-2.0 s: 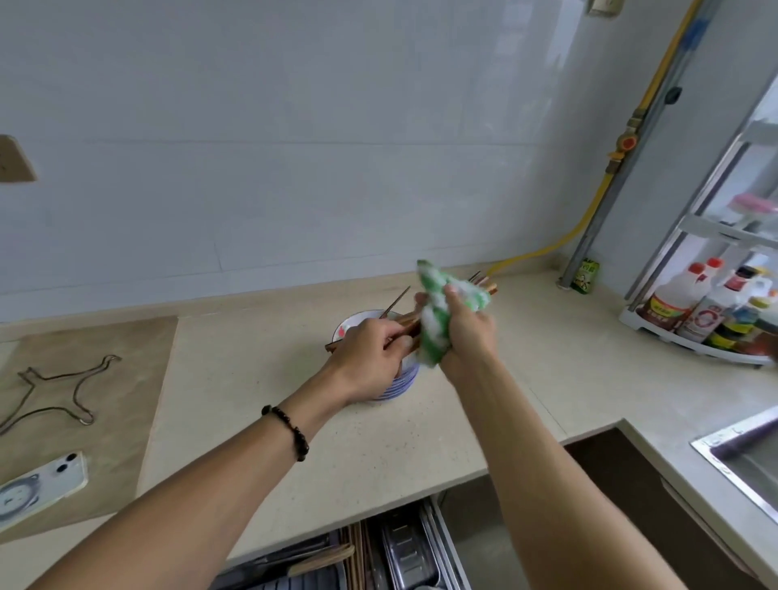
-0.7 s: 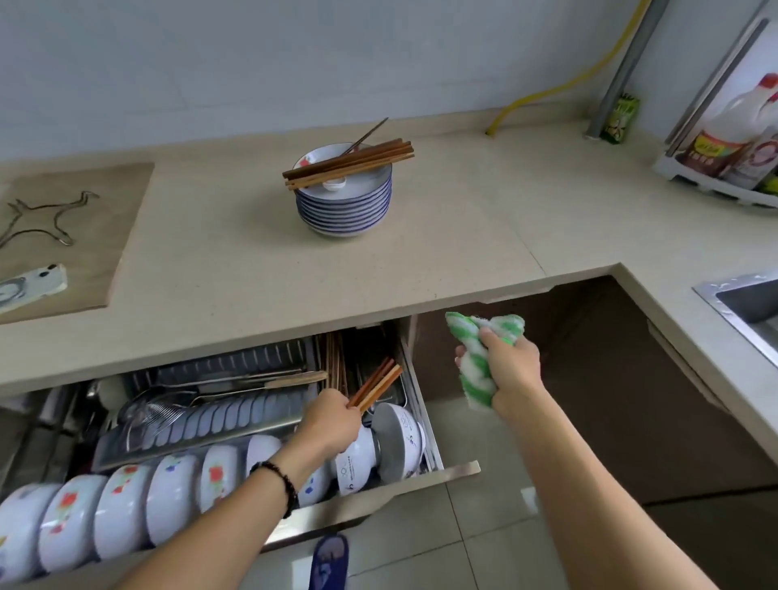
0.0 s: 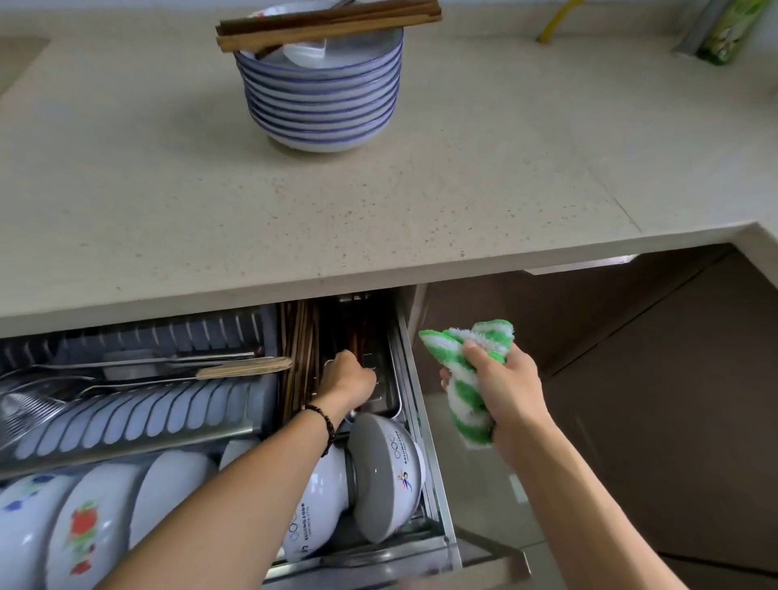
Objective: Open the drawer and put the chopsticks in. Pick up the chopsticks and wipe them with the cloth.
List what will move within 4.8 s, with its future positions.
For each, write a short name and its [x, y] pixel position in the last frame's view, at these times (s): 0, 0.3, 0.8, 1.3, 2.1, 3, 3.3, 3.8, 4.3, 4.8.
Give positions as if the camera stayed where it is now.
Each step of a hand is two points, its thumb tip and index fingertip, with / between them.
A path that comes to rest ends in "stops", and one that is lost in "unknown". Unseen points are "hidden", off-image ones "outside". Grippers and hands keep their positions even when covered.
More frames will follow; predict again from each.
green and white striped cloth: [468, 375] [460, 368] [373, 219] outside [453, 62] [447, 75] outside outside outside outside
bunch of wooden chopsticks: [355, 344] [357, 356] [359, 377] [359, 377] hidden hidden hidden hidden hidden hidden
bunch of wooden chopsticks: [326, 17] [326, 17] [326, 17] [326, 17] [328, 15] [328, 29] outside outside outside outside
left hand: [365, 369]/[361, 370] [382, 343]/[388, 365] [312, 90]/[319, 153] outside [352, 20]/[356, 7] [338, 19]/[353, 26] outside outside outside outside
right hand: [462, 345]/[458, 344] [473, 324]/[450, 320] [445, 236]/[446, 226] outside/[274, 20] [481, 56]/[464, 48] [468, 66]/[456, 57] outside outside outside outside

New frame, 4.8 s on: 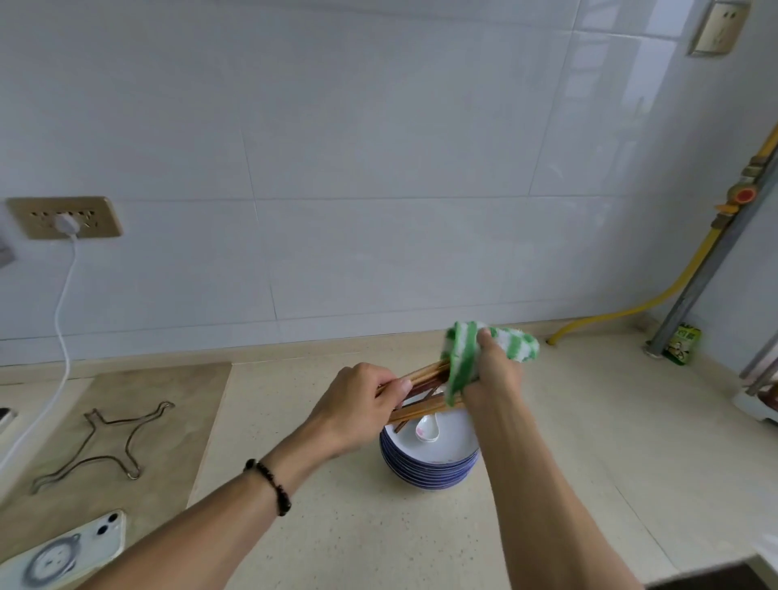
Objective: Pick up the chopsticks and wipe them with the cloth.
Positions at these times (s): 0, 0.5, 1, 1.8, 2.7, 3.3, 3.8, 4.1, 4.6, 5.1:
green and white striped cloth: [477, 350] [450, 339] [504, 293] [460, 286] [408, 366] [446, 372] [398, 379] [397, 369] [432, 378] [460, 381]
bunch of wooden chopsticks: [428, 375] [417, 357] [441, 336] [412, 329] [366, 363] [389, 373] [360, 369] [360, 366] [368, 368] [347, 369]
left hand: [407, 375]/[392, 410] [413, 354]/[393, 391] [414, 341]/[394, 379] [400, 326]/[380, 367] [360, 362]/[353, 351] [360, 364]/[346, 360] [344, 356]/[346, 357] [346, 352]/[339, 358] [329, 371]/[308, 376] [281, 375]/[258, 380]
right hand: [466, 325]/[469, 338] [455, 320]/[440, 328] [523, 267]/[499, 276] [475, 266]/[451, 281] [412, 365]/[403, 346] [460, 379]/[456, 363] [405, 381]/[406, 365] [420, 373]/[414, 357] [448, 374]/[445, 358] [448, 398]/[465, 363]

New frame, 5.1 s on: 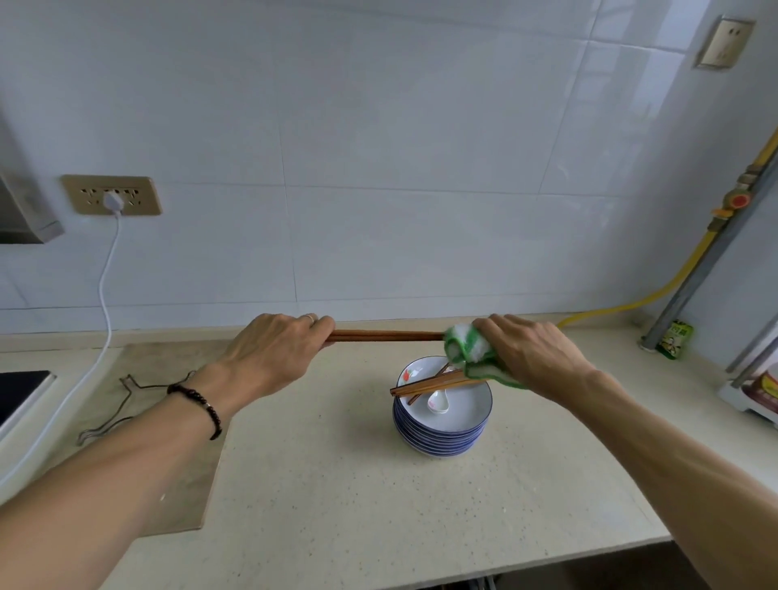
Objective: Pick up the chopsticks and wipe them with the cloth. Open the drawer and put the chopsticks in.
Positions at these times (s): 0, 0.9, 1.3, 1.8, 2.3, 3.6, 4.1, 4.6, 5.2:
green and white striped cloth: [477, 350] [462, 347] [519, 348] [601, 414] [601, 528] outside outside outside [521, 567]
bunch of wooden chopsticks: [379, 336] [421, 397] [452, 421] [568, 535] outside outside outside outside outside
left hand: [322, 338]/[303, 342] [397, 407]/[394, 440] [411, 427]/[401, 457] [519, 525]/[523, 577] outside outside outside outside [515, 516]/[507, 509]
right hand: [466, 364]/[482, 336] [463, 330]/[454, 344] [515, 334]/[508, 347] [593, 402]/[582, 413] [596, 523]/[588, 517] outside outside outside [546, 536]/[557, 565]

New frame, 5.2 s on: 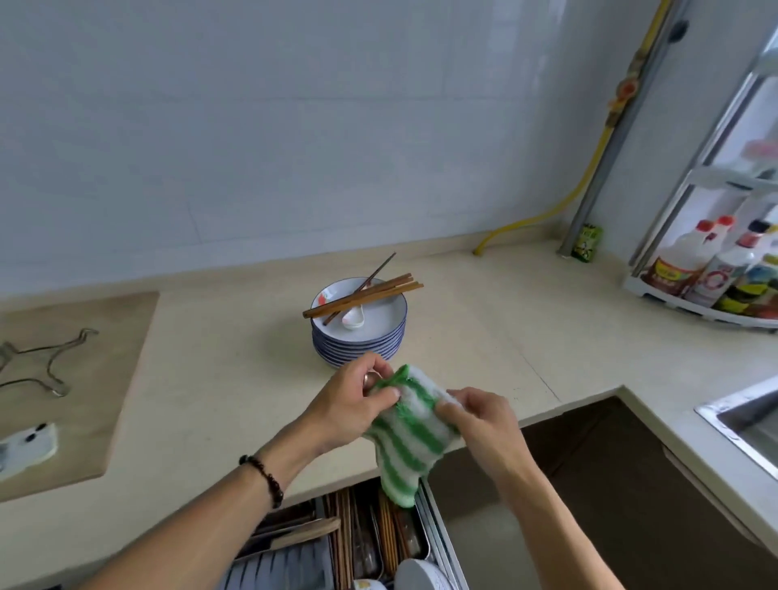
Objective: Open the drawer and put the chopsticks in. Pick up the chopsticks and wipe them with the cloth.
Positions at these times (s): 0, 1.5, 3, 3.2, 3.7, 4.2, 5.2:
green and white striped cloth: [410, 432] [432, 319] [388, 227] [392, 211] [369, 209] [422, 201] [407, 195]
bunch of wooden chopsticks: [362, 297] [360, 299] [367, 262] [364, 235] [351, 222] [360, 230] [338, 219]
left hand: [402, 388]/[395, 384] [360, 295]/[361, 290] [365, 257]/[366, 275] [345, 238]/[343, 258] [338, 217]/[321, 239] [327, 223]/[313, 242] [301, 214]/[280, 240]
right hand: [434, 402]/[444, 424] [427, 296]/[435, 301] [379, 215]/[377, 222] [376, 191]/[372, 211] [358, 198]/[352, 203] [401, 191]/[399, 197] [395, 177]/[393, 186]

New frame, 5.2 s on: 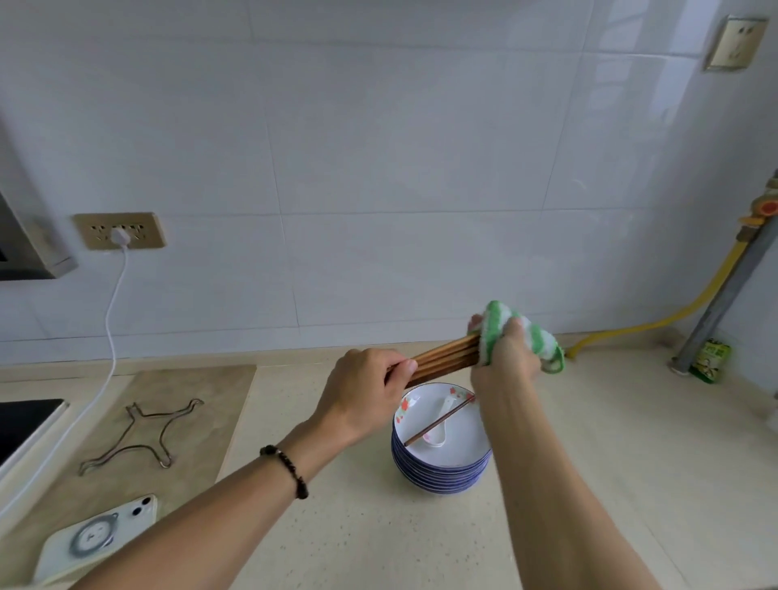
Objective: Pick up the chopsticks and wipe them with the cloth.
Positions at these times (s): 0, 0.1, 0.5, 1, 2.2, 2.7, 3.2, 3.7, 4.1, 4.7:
green and white striped cloth: [513, 333] [469, 325] [470, 319] [506, 309] [391, 385] [441, 366] [398, 353] [400, 354] [408, 349] [358, 352]
bunch of wooden chopsticks: [442, 359] [431, 357] [433, 350] [438, 341] [415, 379] [378, 365] [367, 353] [354, 350] [344, 342] [375, 344]
left hand: [411, 359]/[390, 389] [419, 350]/[402, 381] [418, 343]/[400, 376] [405, 338]/[379, 370] [344, 372]/[358, 364] [318, 350]/[332, 351] [326, 340]/[334, 341] [295, 346]/[301, 352] [271, 338]/[275, 346] [308, 354]/[314, 350]
right hand: [503, 315]/[498, 320] [457, 317]/[451, 319] [461, 308]/[451, 308] [500, 295]/[493, 297] [443, 403]/[412, 376] [473, 378]/[449, 347] [424, 350]/[405, 330] [450, 351]/[411, 328] [451, 348]/[413, 320] [396, 354]/[369, 327]

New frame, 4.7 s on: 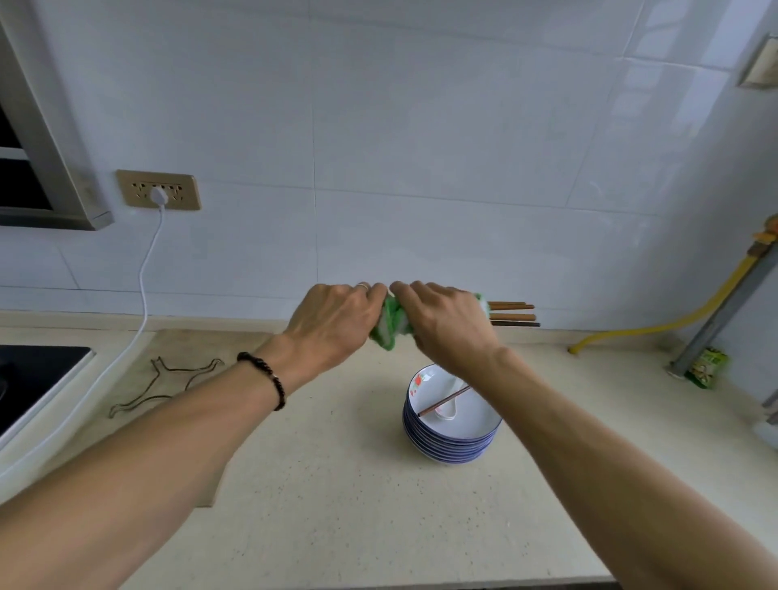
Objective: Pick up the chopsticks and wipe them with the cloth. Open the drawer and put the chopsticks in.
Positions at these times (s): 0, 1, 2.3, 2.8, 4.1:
green and white striped cloth: [396, 320] [432, 378] outside outside [519, 476]
bunch of wooden chopsticks: [413, 314] [341, 369] outside outside outside
left hand: [351, 318]/[358, 314] [277, 346]/[283, 356] outside outside [439, 443]/[439, 426]
right hand: [431, 326]/[408, 298] [455, 369]/[437, 341] outside outside [516, 442]/[505, 460]

